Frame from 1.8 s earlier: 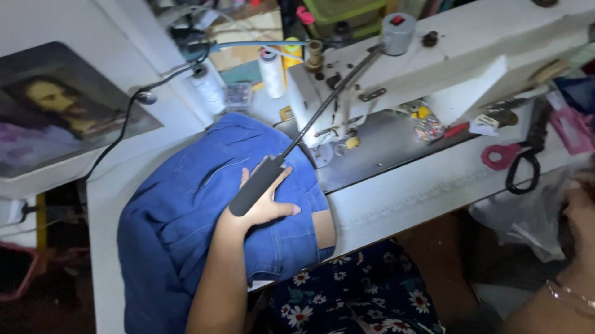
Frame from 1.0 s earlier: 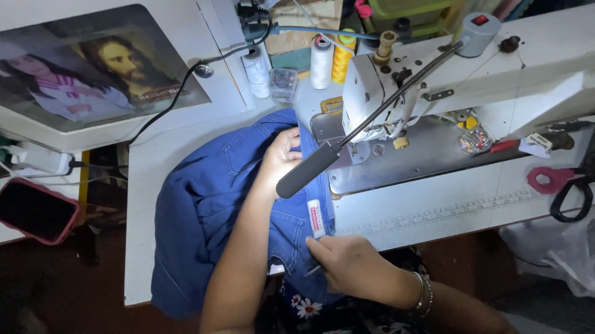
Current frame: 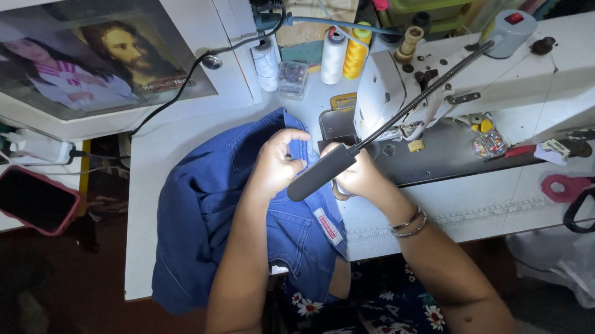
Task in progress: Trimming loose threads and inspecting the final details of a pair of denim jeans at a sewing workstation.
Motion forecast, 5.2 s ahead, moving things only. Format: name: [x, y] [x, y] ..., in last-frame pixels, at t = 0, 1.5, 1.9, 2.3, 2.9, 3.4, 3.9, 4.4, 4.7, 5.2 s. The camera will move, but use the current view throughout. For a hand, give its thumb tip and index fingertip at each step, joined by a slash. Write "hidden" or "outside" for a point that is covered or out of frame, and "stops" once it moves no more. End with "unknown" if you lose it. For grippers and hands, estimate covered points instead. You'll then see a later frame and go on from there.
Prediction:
small red thread snips: hidden [320, 153] [321, 151] [323, 148] [320, 153] hidden hidden hidden hidden [336, 198]
left hand: [303, 164]/[309, 136] [304, 166]/[315, 130] [303, 167]/[312, 129] [303, 167]/[308, 129] [306, 165]/[310, 126] [308, 170]/[310, 125] [305, 169]/[308, 123] [300, 169]/[301, 126] [297, 166]/[300, 122] [309, 142]/[314, 145]
right hand: [329, 174]/[325, 172] [332, 164]/[323, 153] [332, 162]/[324, 153] [329, 155]/[319, 148] [332, 153]/[323, 149] [322, 157]/[315, 144] [335, 147]/[327, 148] [343, 152]/[337, 152] [342, 157]/[340, 166] [327, 196]/[333, 178]

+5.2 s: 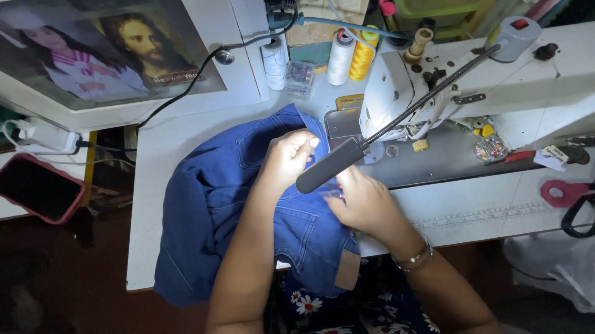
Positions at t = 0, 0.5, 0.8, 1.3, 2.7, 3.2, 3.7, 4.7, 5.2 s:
blue denim jeans: [237, 204] [248, 205] [249, 203] [248, 209] [247, 204] stops
small red thread snips: [340, 196] [370, 196] [367, 195] [363, 192] [365, 162] [365, 163] [370, 159] [358, 170] [364, 167]
left hand: [315, 140]/[320, 144] [332, 140]/[330, 151] [325, 132]/[329, 134] [334, 139]/[334, 146] [328, 157]/[327, 166] [326, 169]/[331, 171] [330, 165]/[334, 169] [339, 166]/[340, 168] [328, 165]/[326, 165]
right hand: [332, 194]/[338, 177] [373, 196]/[356, 172] [359, 179]/[359, 163] [346, 202]/[347, 185] [353, 165]/[350, 153] [350, 163]/[359, 164] [350, 163]/[362, 163] [359, 168]/[362, 162] [363, 171]/[364, 155]

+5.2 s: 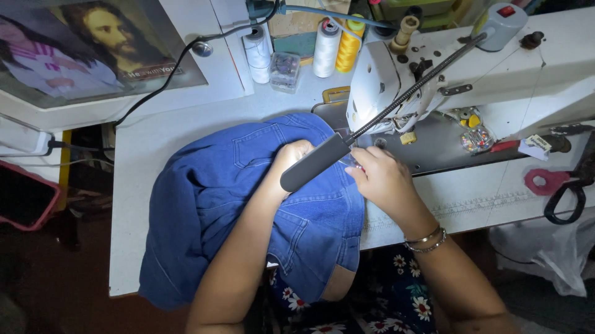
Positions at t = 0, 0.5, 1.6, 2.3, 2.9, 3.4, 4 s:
blue denim jeans: [237, 206] [238, 208] [236, 208] [241, 206] [238, 200] [269, 185] [242, 209]
small red thread snips: [352, 164] [353, 161] [354, 156] [343, 160] outside outside [448, 218]
left hand: [316, 162]/[314, 163] [322, 163]/[322, 164] [316, 161]/[316, 163] [323, 165]/[327, 164] [323, 174]/[319, 169] [325, 176]/[322, 179] [302, 115]/[303, 108]
right hand: [351, 168]/[352, 152] [351, 165]/[353, 155] [352, 161]/[354, 153] [342, 161]/[341, 153] outside outside [447, 224]/[442, 216]

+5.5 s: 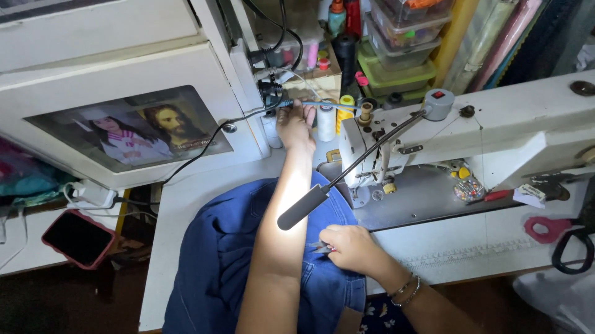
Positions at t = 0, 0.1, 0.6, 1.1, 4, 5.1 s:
blue denim jeans: [246, 255] [246, 255] [249, 255] [267, 261] [294, 274] [315, 280]
small red thread snips: [324, 248] [324, 248] [322, 250] [333, 268] [374, 254] [377, 254]
gray gooseneck lamp: [303, 207] [303, 207] [303, 207] [303, 207] [303, 207] [321, 214]
blue power plug with cord: [286, 103] [287, 106] [284, 130] [283, 157] stops
left hand: [296, 100]/[297, 103] [296, 103]/[296, 107] [298, 121]/[300, 125] [298, 186]/[293, 172] outside [337, 226]/[296, 239]
right hand: [338, 250]/[336, 248] [338, 250]/[336, 248] [330, 252]/[331, 250] [346, 264]/[333, 267] [369, 257]/[358, 256] [370, 255]/[359, 255]

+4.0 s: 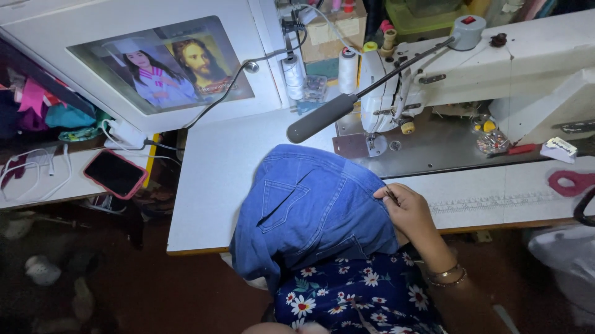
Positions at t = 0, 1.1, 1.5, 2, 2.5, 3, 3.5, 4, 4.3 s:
blue denim jeans: [311, 212] [332, 218] [318, 209] [229, 276] [359, 256] [326, 225] [328, 226] [324, 221] [309, 214]
small red thread snips: [391, 196] [394, 196] [395, 193] [458, 183] [574, 166] [377, 213] [388, 212] hidden hidden
gray gooseneck lamp: [322, 118] [344, 123] [334, 132] stops
left hand: [323, 305]/[289, 264] [359, 133]/[318, 144] [295, 159]/[271, 138] [142, 278]/[164, 249] [244, 225]/[227, 233] [314, 205]/[303, 181] [293, 182]/[279, 162] [334, 177]/[335, 168] [317, 169]/[321, 151]
right hand: [386, 199]/[375, 197] [387, 196]/[376, 197] [383, 199]/[374, 194] [335, 290]/[320, 300] [481, 175]/[463, 166] [380, 204]/[365, 183] [379, 201]/[372, 186] [378, 175]/[370, 175] [354, 173]/[343, 161]

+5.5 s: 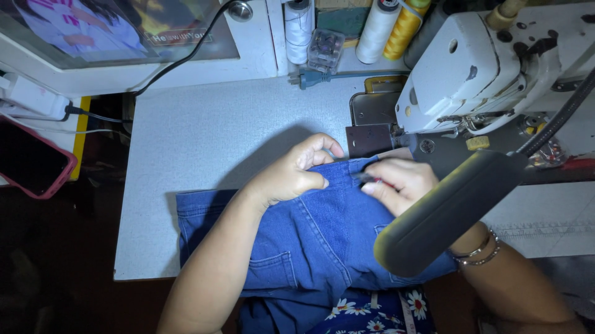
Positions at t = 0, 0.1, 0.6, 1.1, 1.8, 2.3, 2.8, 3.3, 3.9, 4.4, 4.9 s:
small red thread snips: [370, 179] [386, 166] [397, 163] [393, 165] [359, 217] [395, 220] [424, 221] [389, 239] [381, 205] [373, 168] hidden
left hand: [330, 184]/[343, 157] [336, 181]/[343, 157] [333, 181]/[338, 170] [327, 187]/[347, 179] [342, 192]/[348, 171] [336, 189]/[350, 165] [332, 188]/[350, 152] [329, 187]/[347, 153] [336, 182]/[344, 164] stops
right hand: [366, 182]/[366, 175] [376, 174]/[374, 165] [382, 174]/[386, 157] [379, 164]/[386, 159] [373, 201]/[357, 188] [481, 218]/[438, 216] [411, 220]/[411, 222] [398, 224]/[400, 225] [386, 187]/[381, 184] [351, 161]/[351, 164] [375, 174]/[379, 186]

